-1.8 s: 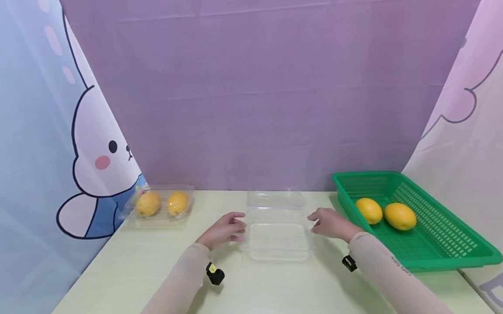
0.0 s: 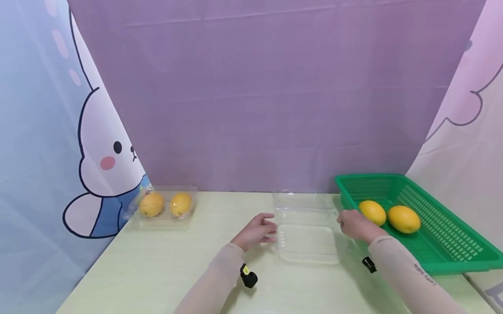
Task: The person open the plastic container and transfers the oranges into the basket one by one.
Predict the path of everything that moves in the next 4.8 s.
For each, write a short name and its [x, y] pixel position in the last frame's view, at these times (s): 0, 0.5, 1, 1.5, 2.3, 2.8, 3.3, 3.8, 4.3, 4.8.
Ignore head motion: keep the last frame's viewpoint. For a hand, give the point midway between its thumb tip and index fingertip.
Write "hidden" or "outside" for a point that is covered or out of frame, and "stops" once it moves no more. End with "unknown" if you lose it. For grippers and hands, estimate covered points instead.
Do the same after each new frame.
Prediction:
left hand: [274, 222] [279, 222] [279, 222] [276, 220] [253, 212] [233, 209] [220, 208] [205, 204] [188, 198] [164, 191]

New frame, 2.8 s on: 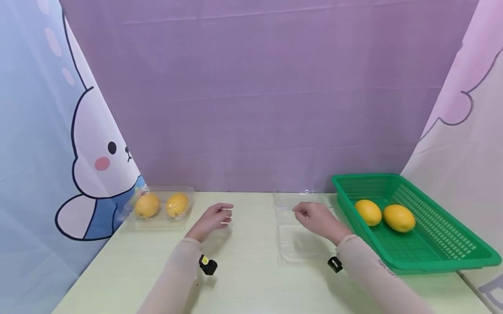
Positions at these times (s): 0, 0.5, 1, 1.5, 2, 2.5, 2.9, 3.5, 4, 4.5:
left hand: [230, 209] [217, 208] [202, 204] [184, 199] [160, 191] [132, 190] [121, 198] [124, 202] [130, 204] [133, 205]
right hand: [293, 213] [277, 213] [270, 214] [262, 216] [257, 218] [252, 219] [249, 220] [243, 222] [242, 223] [235, 224]

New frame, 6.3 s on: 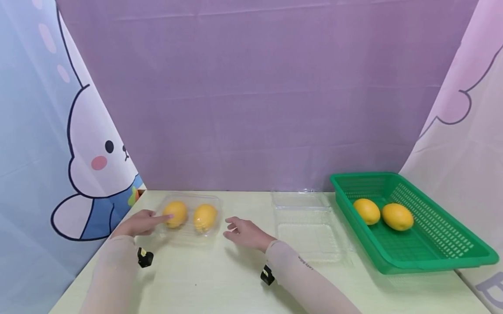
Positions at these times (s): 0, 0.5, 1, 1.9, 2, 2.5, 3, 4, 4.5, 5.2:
clear plastic container with two oranges: [190, 217] [197, 219] [201, 220] [209, 222] [210, 222] [217, 223] [223, 225] [233, 221] stops
left hand: [159, 217] [167, 219] [171, 220] [180, 224] [181, 224] [188, 227] [194, 229] [206, 226] [202, 221] [201, 229]
right hand: [222, 228] [222, 224] [225, 224] [235, 224] [236, 224] [243, 225] [249, 225] [260, 220] stops

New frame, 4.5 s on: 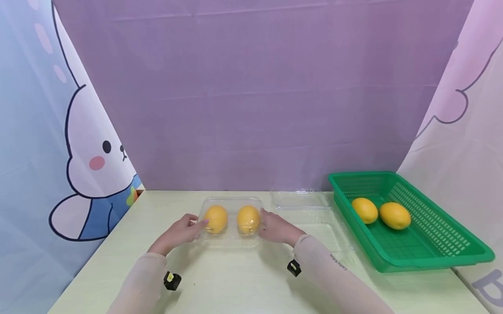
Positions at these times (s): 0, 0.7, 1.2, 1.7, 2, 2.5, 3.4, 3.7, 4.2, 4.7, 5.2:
left hand: [200, 221] [199, 229] [199, 230] stops

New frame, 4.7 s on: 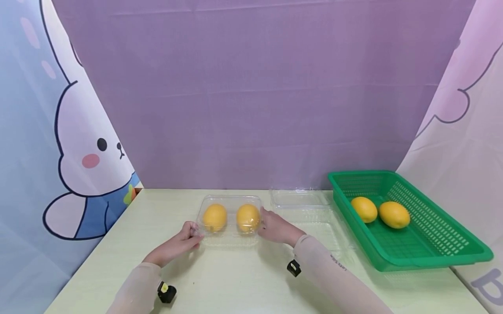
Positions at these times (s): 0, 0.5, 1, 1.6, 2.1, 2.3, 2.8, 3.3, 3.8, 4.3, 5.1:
left hand: [197, 234] [199, 232] [200, 230] [200, 226] [200, 227] [199, 225] [196, 223] [192, 221] stops
right hand: [258, 218] [259, 219] [258, 218] [259, 218] [259, 217] [259, 218] [257, 220] [254, 218] [256, 227] [255, 229] [253, 224]

